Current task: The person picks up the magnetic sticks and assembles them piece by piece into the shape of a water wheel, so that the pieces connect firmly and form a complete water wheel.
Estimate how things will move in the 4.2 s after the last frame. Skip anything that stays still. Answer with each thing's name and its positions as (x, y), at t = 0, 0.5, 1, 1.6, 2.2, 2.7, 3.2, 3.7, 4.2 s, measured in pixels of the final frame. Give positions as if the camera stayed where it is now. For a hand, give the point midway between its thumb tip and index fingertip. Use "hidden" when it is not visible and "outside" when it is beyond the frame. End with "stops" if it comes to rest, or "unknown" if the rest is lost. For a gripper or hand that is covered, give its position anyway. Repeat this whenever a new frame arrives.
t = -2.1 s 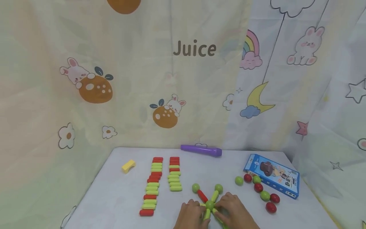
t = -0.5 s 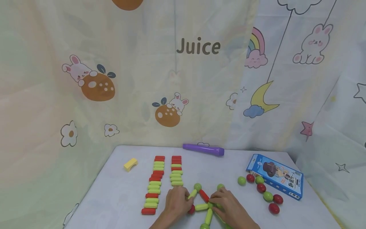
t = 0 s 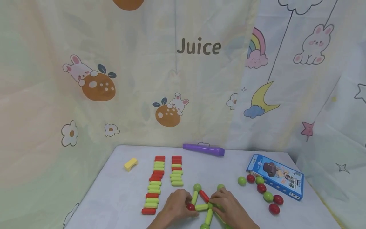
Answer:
green magnetic stick: (195, 198) (195, 197) (197, 192) (199, 187) (205, 182) (205, 182) stops
green magnetic stick: (177, 184) (177, 184) (177, 184) (180, 184) (183, 190) (191, 190) (192, 190) (193, 192) (195, 190)
left hand: (197, 208) (195, 208) (194, 198) (184, 188) (183, 195) (192, 194) (193, 195) (194, 203) (185, 189)

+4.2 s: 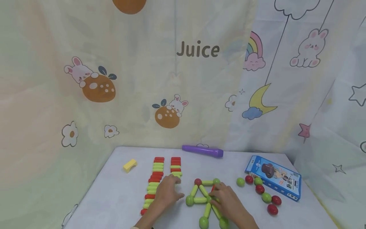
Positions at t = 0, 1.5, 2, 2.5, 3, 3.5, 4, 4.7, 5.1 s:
green magnetic stick: (207, 183) (216, 181) (218, 182) (216, 183) (216, 182) (216, 183) (220, 188) (221, 193) (220, 194)
green magnetic stick: (194, 190) (199, 180) (201, 179) (199, 178) (199, 177) (200, 177) (206, 177) (208, 180) (208, 181)
green magnetic stick: hidden (186, 188) (189, 188) (190, 188) (190, 186) (189, 188) (191, 183) stops
green magnetic stick: (175, 177) (175, 177) (175, 177) (175, 177) (175, 177) (175, 177) (175, 177) (177, 181) (181, 189)
left hand: (184, 190) (186, 194) (188, 193) (192, 196) (194, 199) (191, 195) (179, 181) (176, 184) (181, 194)
right hand: (211, 202) (210, 197) (209, 197) (210, 197) (212, 198) (221, 190) (227, 197) (227, 205) (226, 205)

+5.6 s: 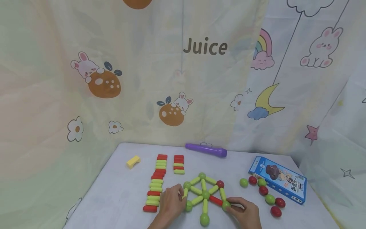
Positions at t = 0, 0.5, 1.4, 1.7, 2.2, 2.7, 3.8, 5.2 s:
magnetic stick-and-ball wheel: (206, 195) (206, 195) (210, 192) (209, 192) (209, 192) (210, 192) (209, 192) (211, 190)
green magnetic stick: (223, 194) (223, 195) (224, 207) (224, 208) (224, 208) (223, 208) (221, 209) (215, 210)
green magnetic stick: (211, 181) (211, 180) (226, 190) (225, 190) (226, 190) (226, 191) (226, 192) (229, 199)
green magnetic stick: (195, 181) (195, 181) (213, 177) (213, 177) (213, 177) (213, 178) (215, 179) (224, 182)
green magnetic stick: (185, 194) (188, 195) (197, 179) (197, 179) (197, 179) (198, 179) (198, 178) (209, 174)
green magnetic stick: (179, 172) (179, 172) (179, 172) (179, 172) (182, 175) (183, 187) (192, 193) (196, 182)
left hand: (186, 199) (192, 205) (190, 185) (180, 172) (181, 178) (182, 191) (195, 203) (180, 180)
right hand: (228, 206) (228, 207) (225, 215) (234, 201) (232, 200) (232, 202) stops

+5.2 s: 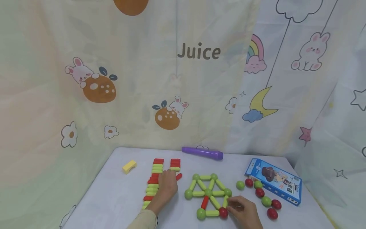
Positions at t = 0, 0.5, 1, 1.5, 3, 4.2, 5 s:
green magnetic stick: (226, 202) (225, 202) (223, 206) (223, 205) (220, 202) (219, 198) (219, 198)
green magnetic stick: (221, 184) (221, 186) (221, 189) (222, 189) (215, 185) (213, 181) (212, 182)
green magnetic stick: (205, 177) (206, 178) (207, 179) (208, 179) (199, 178) (199, 176) (196, 177)
red magnetic stick: (179, 177) (181, 198) (185, 198) (189, 200) (190, 207) (189, 204) (192, 209)
green magnetic stick: (175, 169) (175, 169) (175, 169) (175, 169) (175, 169) (194, 180) (203, 186)
left hand: (176, 183) (180, 204) (186, 206) (192, 204) unknown
right hand: (229, 206) (226, 210) (222, 213) (222, 214) (218, 207) (218, 202) (228, 191)

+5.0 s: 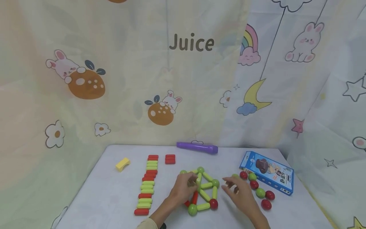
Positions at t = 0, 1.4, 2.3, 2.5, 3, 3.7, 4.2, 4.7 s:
red magnetic stick: (170, 162) (170, 162) (170, 162) (170, 162) (170, 162) (172, 163) (175, 171) (192, 185)
green magnetic ball: (234, 177) (200, 174) (199, 178) stops
left hand: (200, 185) (200, 187) (193, 191) (193, 193) (186, 183) (172, 170) (175, 176) (194, 191)
right hand: (223, 185) (201, 176) (211, 174) (230, 177) (242, 187) (217, 198) (215, 204) (214, 206)

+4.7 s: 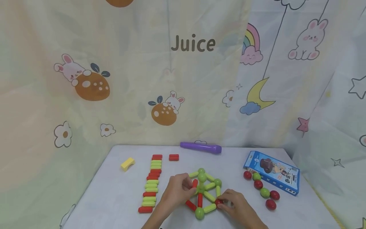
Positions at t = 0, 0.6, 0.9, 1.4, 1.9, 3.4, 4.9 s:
green magnetic stick: (210, 208) (210, 208) (210, 208) (210, 208) (210, 208) (210, 208) (218, 202)
red magnetic stick: (191, 205) (191, 205) (191, 205) (191, 205) (191, 205) hidden (201, 210)
red magnetic stick: (195, 184) (201, 185) (201, 187) (201, 188) (201, 188) (201, 188) (209, 188)
red magnetic stick: (174, 158) (174, 158) (174, 158) (174, 158) (176, 159) (200, 204) (214, 208)
left hand: (196, 190) (204, 192) (199, 188) (171, 159) (173, 160) (202, 216) (198, 215)
right hand: (217, 205) (217, 205) (218, 205) (217, 206) (217, 205) (218, 204) (260, 195)

